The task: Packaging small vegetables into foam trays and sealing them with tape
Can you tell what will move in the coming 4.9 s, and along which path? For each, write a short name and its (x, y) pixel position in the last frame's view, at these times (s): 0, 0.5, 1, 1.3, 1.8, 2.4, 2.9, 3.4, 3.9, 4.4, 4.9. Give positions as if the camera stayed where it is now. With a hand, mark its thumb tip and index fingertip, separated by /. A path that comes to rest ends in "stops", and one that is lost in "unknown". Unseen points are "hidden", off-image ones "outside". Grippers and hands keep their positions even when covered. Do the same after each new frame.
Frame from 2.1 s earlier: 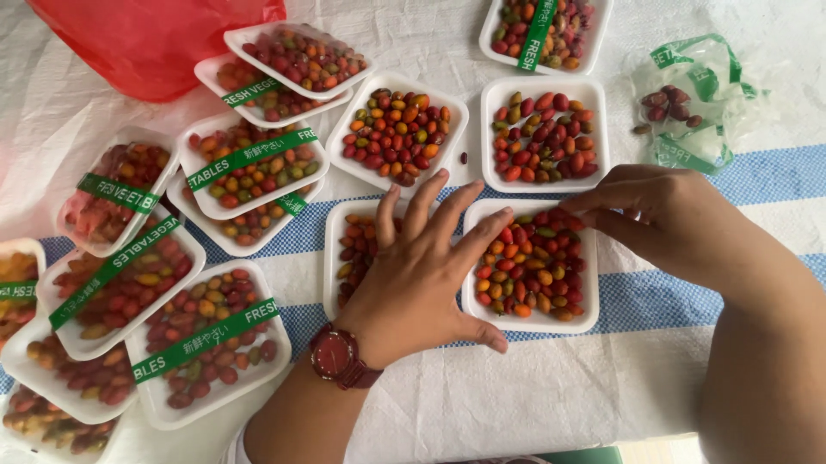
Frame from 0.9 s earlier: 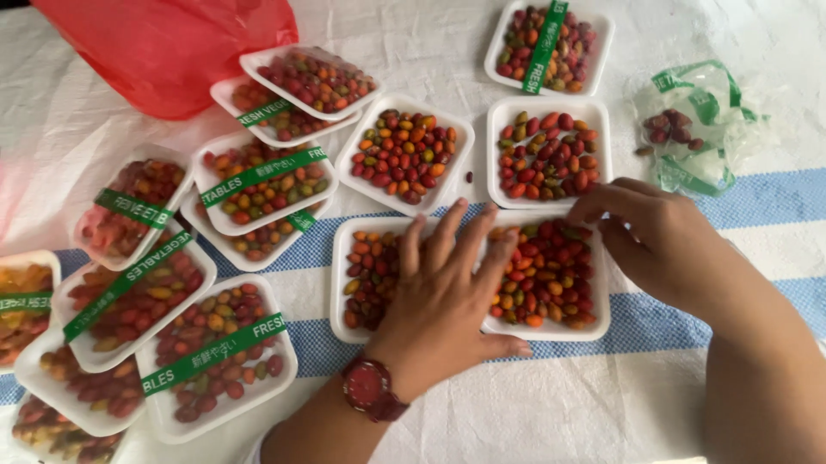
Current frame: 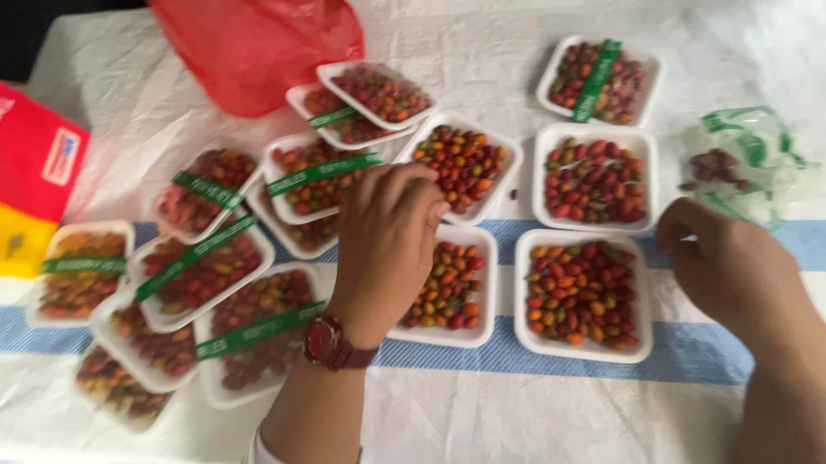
left hand: (440, 208)/(439, 212) (380, 233)/(408, 216) (410, 240)/(415, 244) (421, 227)/(431, 219) (431, 221)/(428, 213) (434, 223)/(432, 214) (431, 220)/(428, 214) (427, 217)/(426, 215) (425, 217)/(422, 215) (421, 215)/(420, 209) (419, 210)/(423, 213)
right hand: (688, 248)/(667, 246) (660, 238)/(653, 226) (655, 218)/(666, 223) (506, 321)/(495, 310) (483, 308)/(483, 305) (485, 299)/(487, 286) (504, 275)/(498, 272) (428, 345)/(409, 329) (439, 320)/(436, 314) (477, 282)/(460, 273) (401, 334)/(404, 317)

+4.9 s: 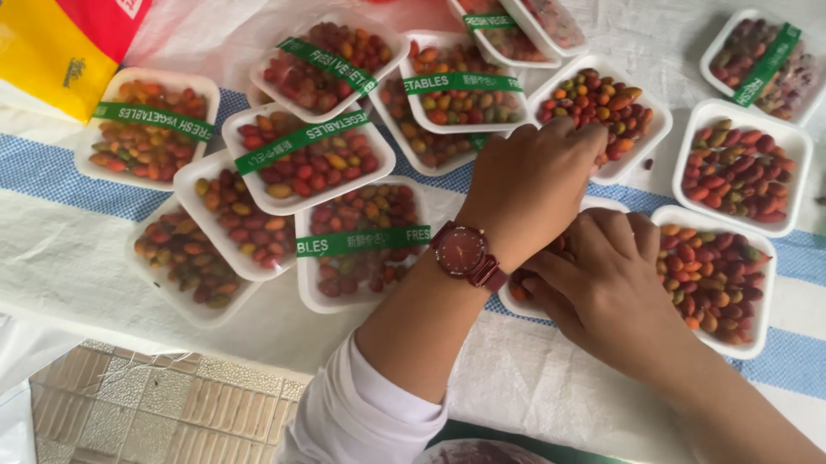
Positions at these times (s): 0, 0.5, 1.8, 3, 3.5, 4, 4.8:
left hand: (577, 154)/(580, 158) (585, 159)/(583, 157) (579, 154)/(585, 144) (580, 149)/(585, 134) (578, 152)/(588, 133) (534, 197)/(590, 193) (574, 231)/(590, 155)
right hand: (522, 282)/(526, 265) (577, 266)/(571, 253) outside (640, 201)/(633, 200) outside outside (805, 177)/(804, 158)

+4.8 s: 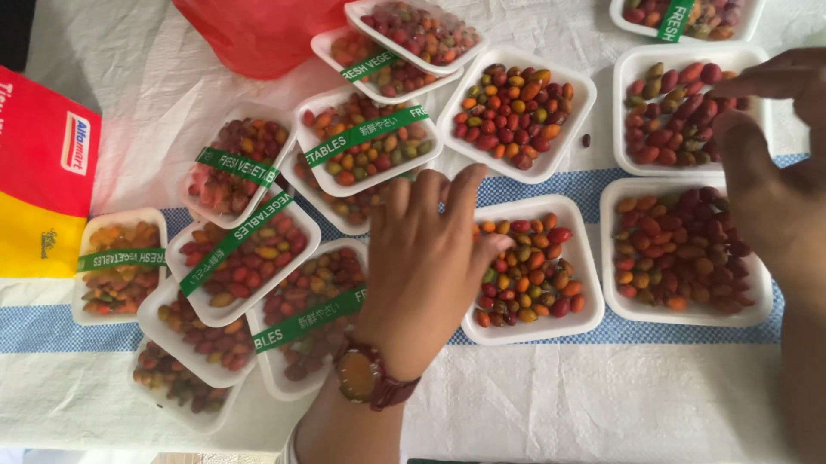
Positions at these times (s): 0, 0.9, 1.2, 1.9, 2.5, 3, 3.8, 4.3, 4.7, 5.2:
left hand: (503, 245)/(484, 171) (537, 235)/(532, 190) (529, 256)/(532, 215) (505, 231)/(514, 238) (503, 221)/(512, 228) (501, 220)/(514, 226) (494, 223)/(509, 207) (481, 233)/(514, 220) (493, 227)/(499, 228) (503, 231)/(510, 226)
right hand: (734, 112)/(726, 92) (707, 132)/(692, 111) (707, 137)/(680, 123) (567, 275)/(568, 275) (565, 276)/(547, 268) (563, 285)/(555, 274) (811, 98)/(823, 76) (592, 239)/(558, 220) (653, 229)/(605, 241) (599, 238)/(580, 217)

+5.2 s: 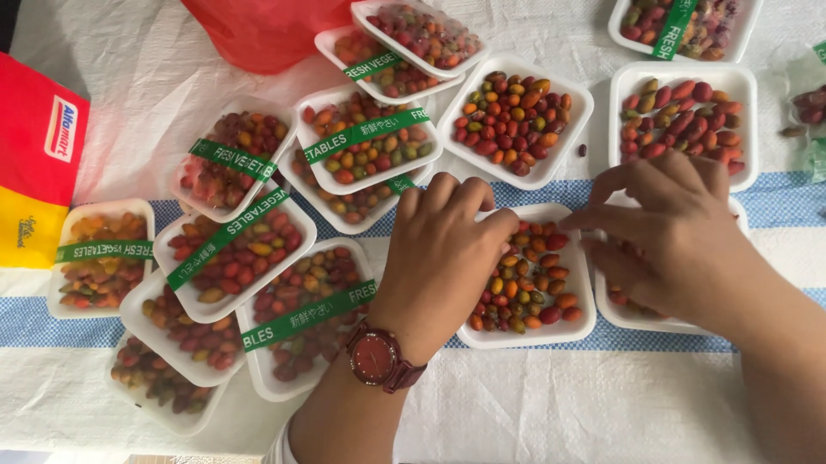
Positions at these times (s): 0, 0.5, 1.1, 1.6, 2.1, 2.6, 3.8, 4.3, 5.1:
left hand: (498, 237)/(504, 232) (485, 229)/(500, 224) (491, 232)/(500, 220) (484, 230)/(503, 212) (473, 229)/(500, 220) (475, 229)/(498, 219) (475, 259)/(476, 258) (528, 255)/(522, 249) (560, 248)/(554, 242)
right hand: (590, 247)/(573, 226) (598, 225)/(585, 211) (735, 120)/(766, 123) (760, 125)/(798, 92) (753, 131)/(782, 97) (736, 130)/(754, 111) (723, 138)/(731, 114) (577, 272)/(571, 223) (569, 264)/(550, 246)

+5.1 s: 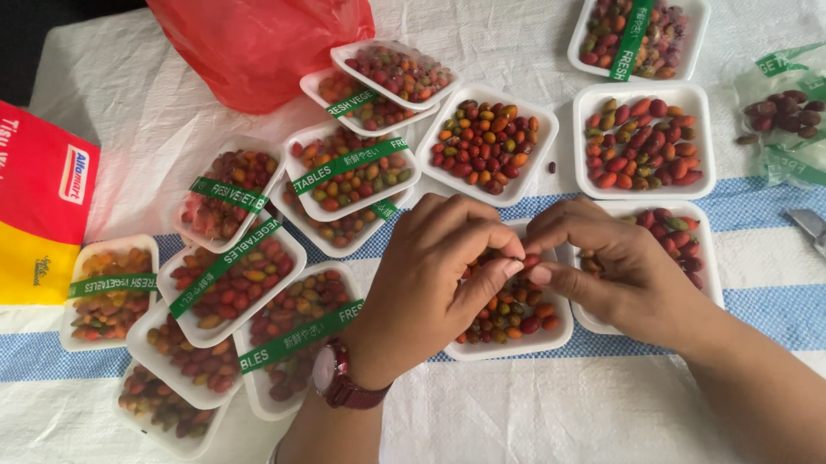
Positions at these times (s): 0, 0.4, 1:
small red oval vegetable: (530, 262) (540, 255) (544, 251)
left hand: (516, 261)/(513, 256) (503, 245)/(502, 241) (533, 257)/(537, 250)
right hand: (534, 275)/(518, 259) (547, 260)/(527, 260) (546, 256)/(526, 246)

